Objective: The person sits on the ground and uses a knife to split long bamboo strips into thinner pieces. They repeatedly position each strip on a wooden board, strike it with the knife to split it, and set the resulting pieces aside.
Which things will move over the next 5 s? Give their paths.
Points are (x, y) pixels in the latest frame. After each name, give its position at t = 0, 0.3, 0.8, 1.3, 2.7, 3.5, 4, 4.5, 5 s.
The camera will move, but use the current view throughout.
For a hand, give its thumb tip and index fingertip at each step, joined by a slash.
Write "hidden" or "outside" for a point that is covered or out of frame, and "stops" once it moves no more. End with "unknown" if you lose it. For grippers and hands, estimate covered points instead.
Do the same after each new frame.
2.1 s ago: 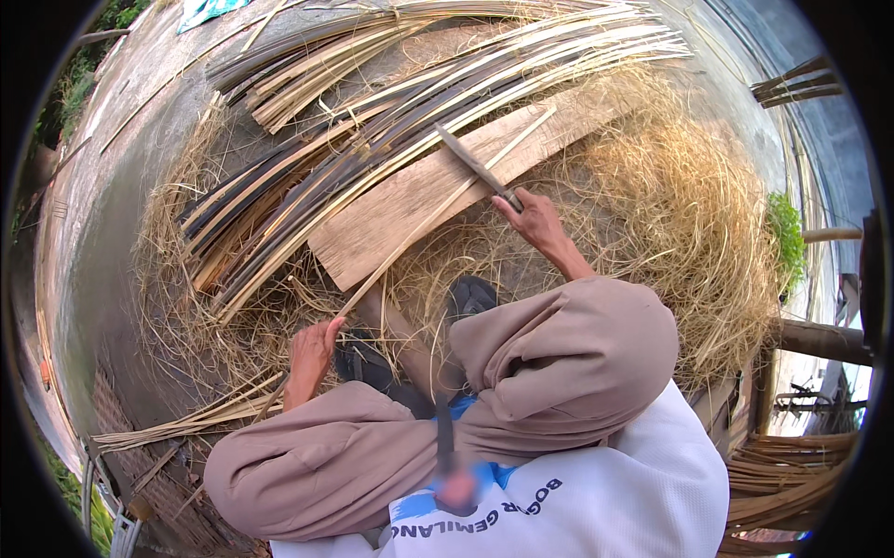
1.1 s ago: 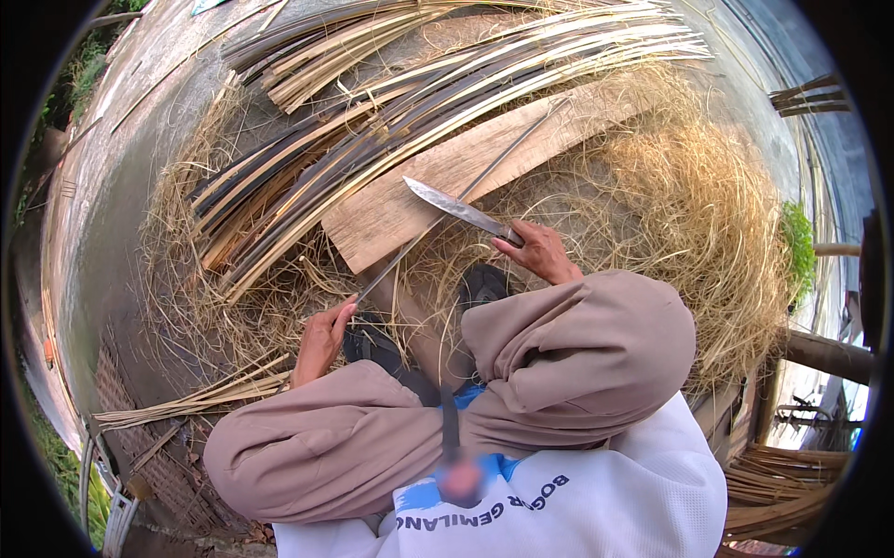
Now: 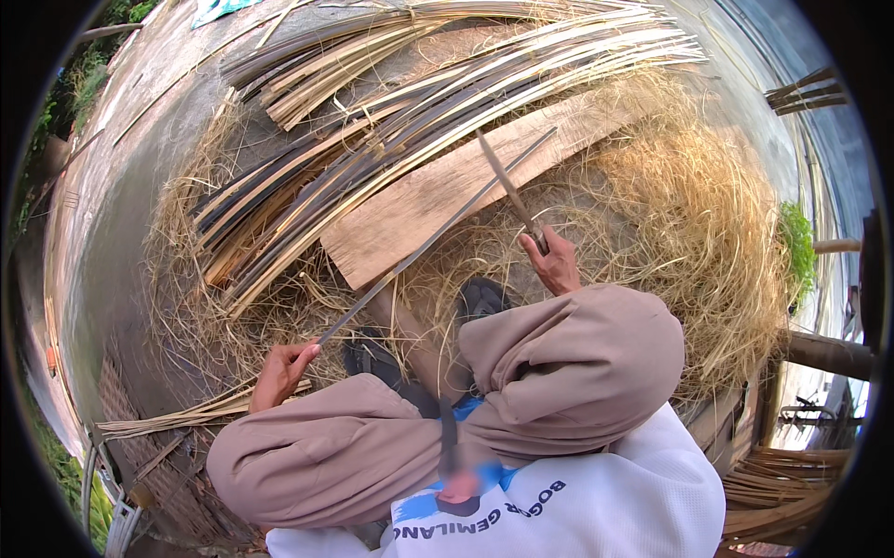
large steel knife: (514, 195) (590, 157) (487, 224) (562, 152) (557, 180) (580, 172) (568, 163) stops
thin bamboo strip: (441, 230) (439, 236) (415, 246) (353, 287) (207, 416) hidden hidden hidden hidden
left hand: (317, 349)/(315, 351) (313, 347)/(314, 356) (296, 359)/(297, 371) (272, 356)/(272, 351) (240, 427)/(246, 416) (212, 215)/(219, 219) (285, 232)/(274, 239) (284, 233)/(272, 247) (244, 179)/(234, 175)
right hand: (526, 232)/(544, 244) (589, 183)/(598, 204) (521, 239)/(543, 243) (555, 177)/(569, 162) (415, 279)/(420, 277) (574, 214)/(592, 203) (559, 215)/(575, 206) stops

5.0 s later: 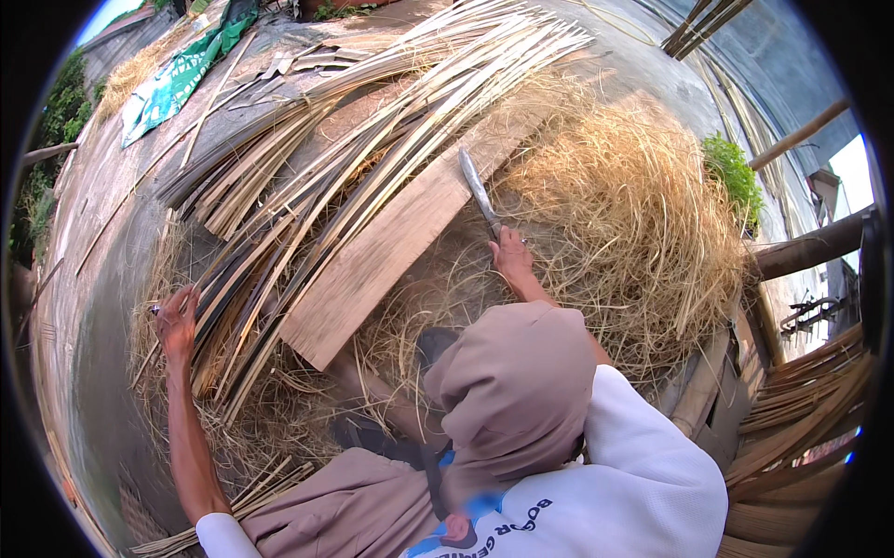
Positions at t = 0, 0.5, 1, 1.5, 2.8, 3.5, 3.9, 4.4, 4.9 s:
large steel knife: (482, 198) (481, 197) (496, 190) (454, 197) (409, 237) (469, 193) (519, 168) (500, 170) (375, 338)
long bamboo strip: (300, 188) (172, 109) (436, 220) (418, 245) (406, 236) (409, 250) (407, 280) (401, 284) (438, 204)
left hand: (200, 297)/(191, 295) (108, 255)/(105, 255) (315, 396)/(318, 412) (321, 423)/(324, 441) (301, 437)/(300, 451) (280, 473)/(287, 481) (286, 480)/(294, 492) (270, 531)/(272, 543) (327, 404)/(328, 421)
right hand: (490, 245)/(503, 230) (489, 247)/(503, 236) (496, 237)/(513, 235) (462, 229)/(481, 237) (442, 266)/(462, 272) (471, 234)/(492, 239) (513, 192)/(526, 212) (500, 213)/(520, 219) (422, 338)/(440, 321)

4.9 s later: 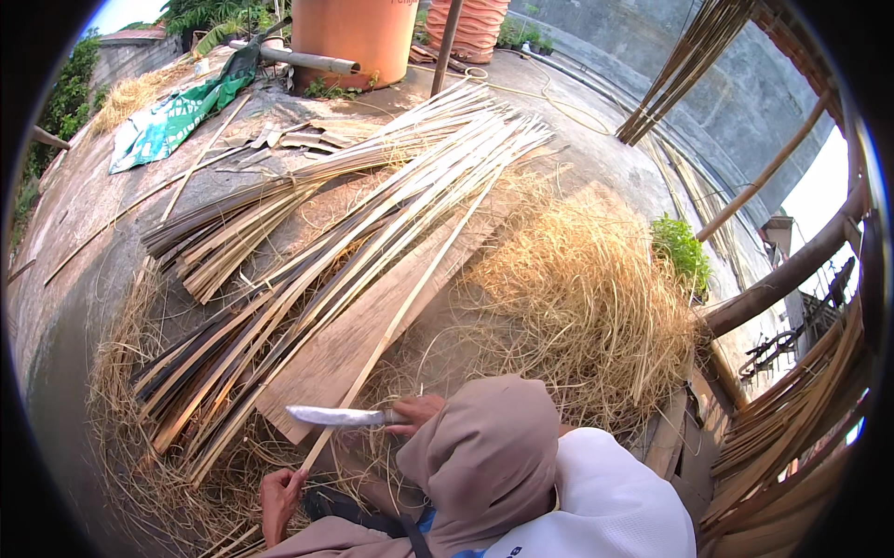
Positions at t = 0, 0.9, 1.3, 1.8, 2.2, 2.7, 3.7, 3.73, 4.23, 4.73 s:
large steel knife: (352, 417) (466, 286) (434, 308) (432, 299) (423, 311) (476, 277) (363, 406) (357, 422) (342, 414) (318, 439)
long bamboo strip: (412, 297) (395, 324) (403, 320) (391, 327) (389, 332) (396, 316) (387, 323) (387, 323) (371, 330) (376, 320)
left hand: (298, 477)/(298, 493) (294, 477)/(294, 493) (307, 470)/(306, 490) (294, 474)/(293, 492) (309, 451)/(303, 468) (307, 457)/(300, 472) (242, 400)/(234, 403) (243, 377)/(236, 385) (390, 313)/(380, 315) (402, 294)/(397, 299)
right hand: (393, 420)/(410, 405) (459, 323)/(471, 339) (434, 356)/(453, 357) (437, 333)/(454, 349) (438, 342)/(456, 346) (465, 308)/(479, 325) (407, 426)/(420, 418) (401, 435)/(408, 424) (385, 439)/(381, 439) (364, 442)/(363, 428)

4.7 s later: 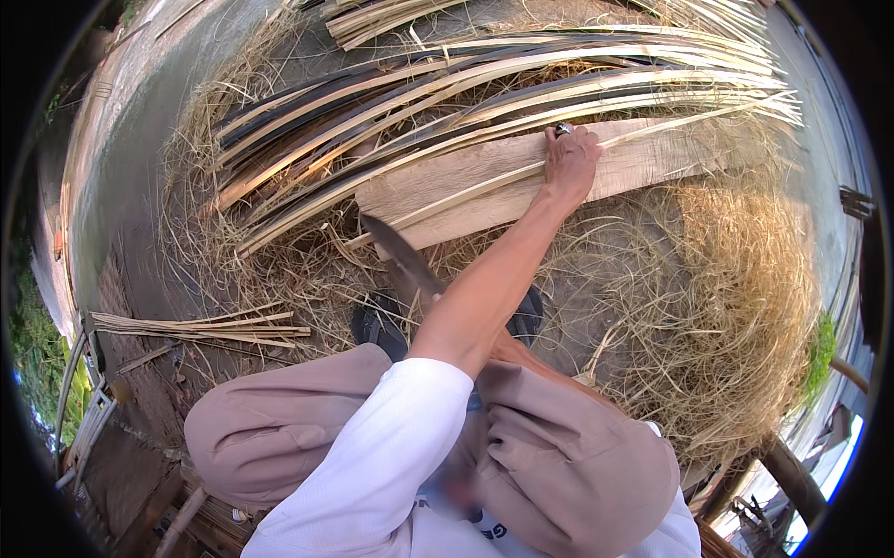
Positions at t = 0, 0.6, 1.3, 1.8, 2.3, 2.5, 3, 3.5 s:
large steel knife: (409, 261) (523, 194) (391, 337) (535, 189) (427, 238) (398, 261) (398, 250) (471, 218)
long bamboo strip: (559, 160) (555, 163) (552, 164) (556, 166) (552, 164) (559, 164) (544, 151) (539, 161)
left hand: (603, 151)/(592, 152) (603, 147)/(600, 144) (600, 150)/(597, 146) (598, 153)/(594, 157) (594, 150)/(583, 153) (584, 149)/(576, 153) (576, 141)/(567, 137) (574, 141)/(579, 129)
right hand: (459, 293)/(468, 273) (495, 270)/(502, 261) (479, 281)/(486, 268) (503, 268)/(512, 254) (449, 296)/(452, 279) (428, 304)/(432, 283) (432, 309)/(433, 292) (469, 285)/(476, 275)

